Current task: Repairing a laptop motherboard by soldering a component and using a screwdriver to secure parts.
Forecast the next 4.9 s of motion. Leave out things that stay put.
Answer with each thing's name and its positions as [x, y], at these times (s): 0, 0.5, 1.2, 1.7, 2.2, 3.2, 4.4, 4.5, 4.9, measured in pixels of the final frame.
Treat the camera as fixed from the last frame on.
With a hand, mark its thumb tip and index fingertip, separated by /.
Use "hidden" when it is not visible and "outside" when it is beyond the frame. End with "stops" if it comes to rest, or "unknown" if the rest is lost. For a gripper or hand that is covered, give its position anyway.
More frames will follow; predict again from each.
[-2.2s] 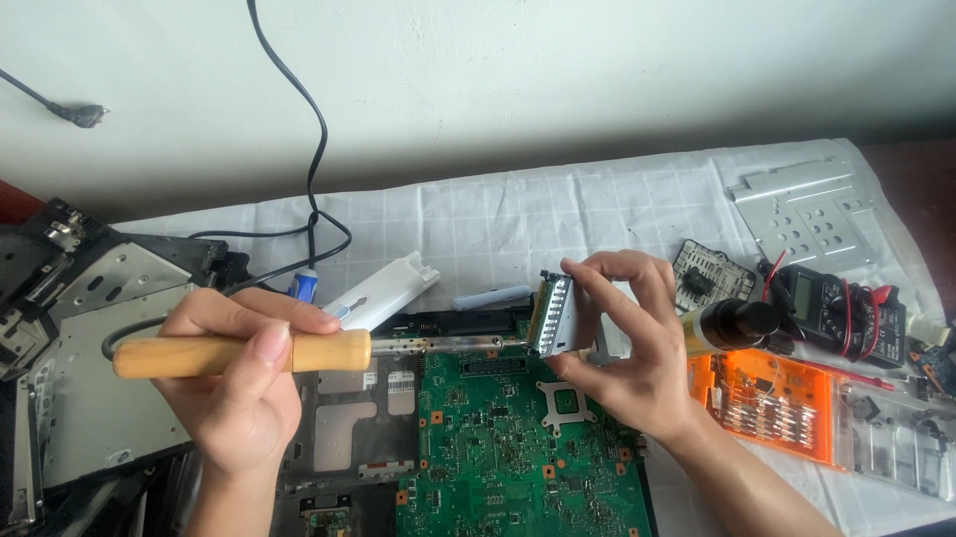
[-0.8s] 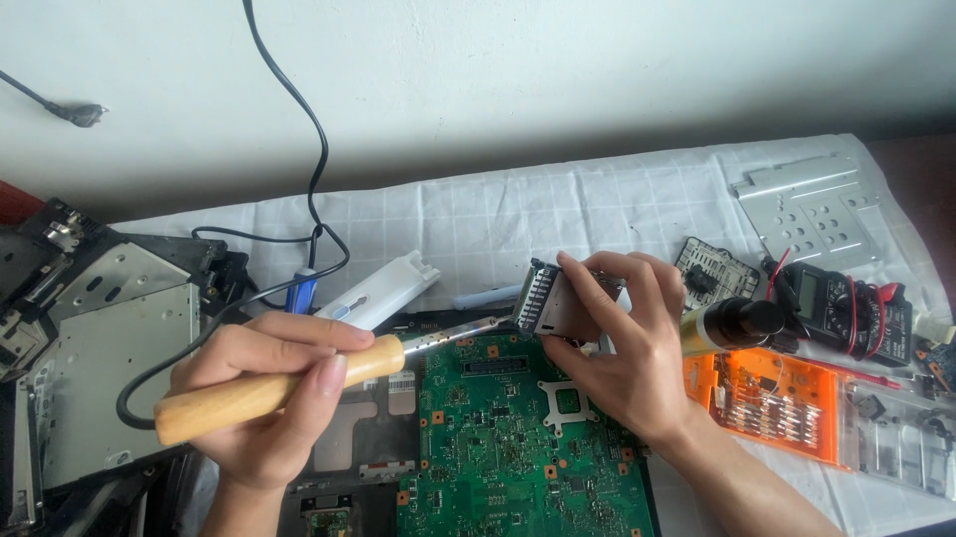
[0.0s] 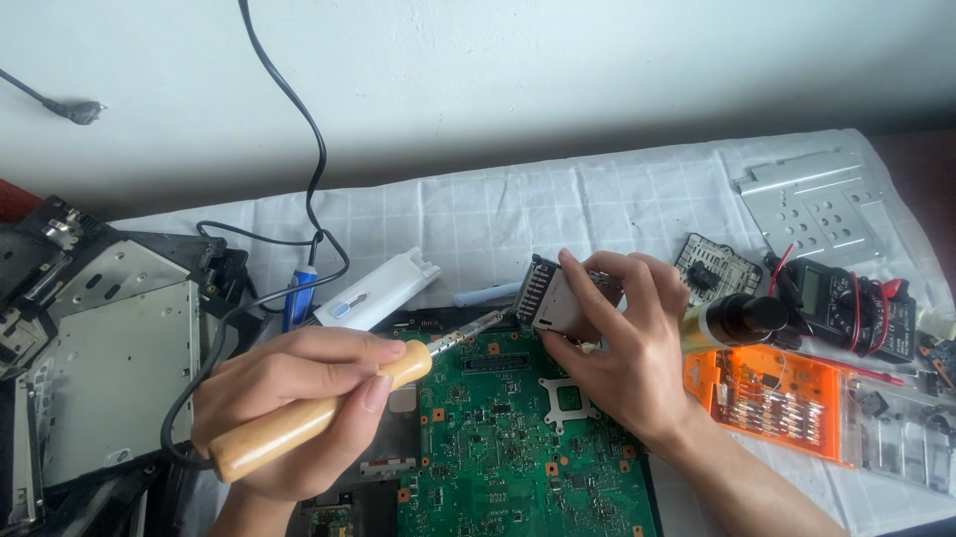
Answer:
wooden-handled soldering iron: [397, 371] [326, 339] [353, 365] [358, 368] [358, 369] [355, 367] [356, 363] stops
metal card slot module with green connector board: [562, 300] [565, 294] [559, 319] stops
left hand: [377, 371]/[360, 385] [262, 324]/[250, 333] [295, 349]/[297, 348] stops
right hand: [555, 319]/[565, 261] [541, 338]/[572, 248] [547, 369]/[554, 274] [554, 364]/[566, 272] [548, 362]/[558, 271] [554, 365]/[563, 273] [541, 376]/[567, 276] stops

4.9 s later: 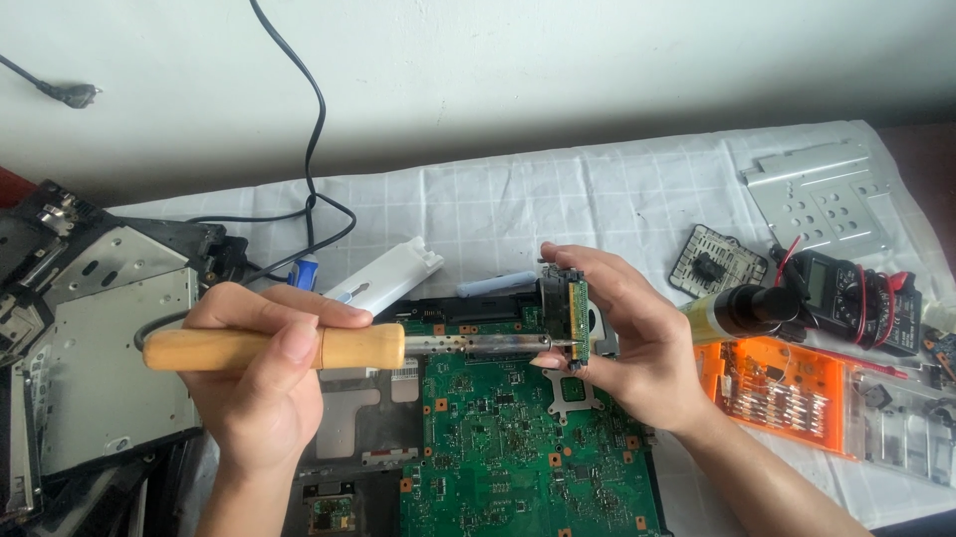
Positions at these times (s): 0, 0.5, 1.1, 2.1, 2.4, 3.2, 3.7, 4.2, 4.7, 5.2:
left hand: [303, 330]/[304, 333] [301, 327]/[308, 330] [306, 317]/[305, 325] [293, 317]/[293, 325] [287, 327]/[286, 329] [300, 342]/[293, 345] [303, 348]/[289, 349] [305, 345]/[290, 349] [295, 342]/[285, 340] [301, 340]/[286, 340]
right hand: [547, 367]/[577, 263] [547, 369]/[583, 265] [539, 362]/[553, 258] [544, 368]/[558, 260] [555, 354]/[570, 264] [570, 341]/[571, 269] [585, 338]/[572, 257] [568, 332]/[570, 255] [581, 336]/[571, 255] [550, 347]/[571, 258]

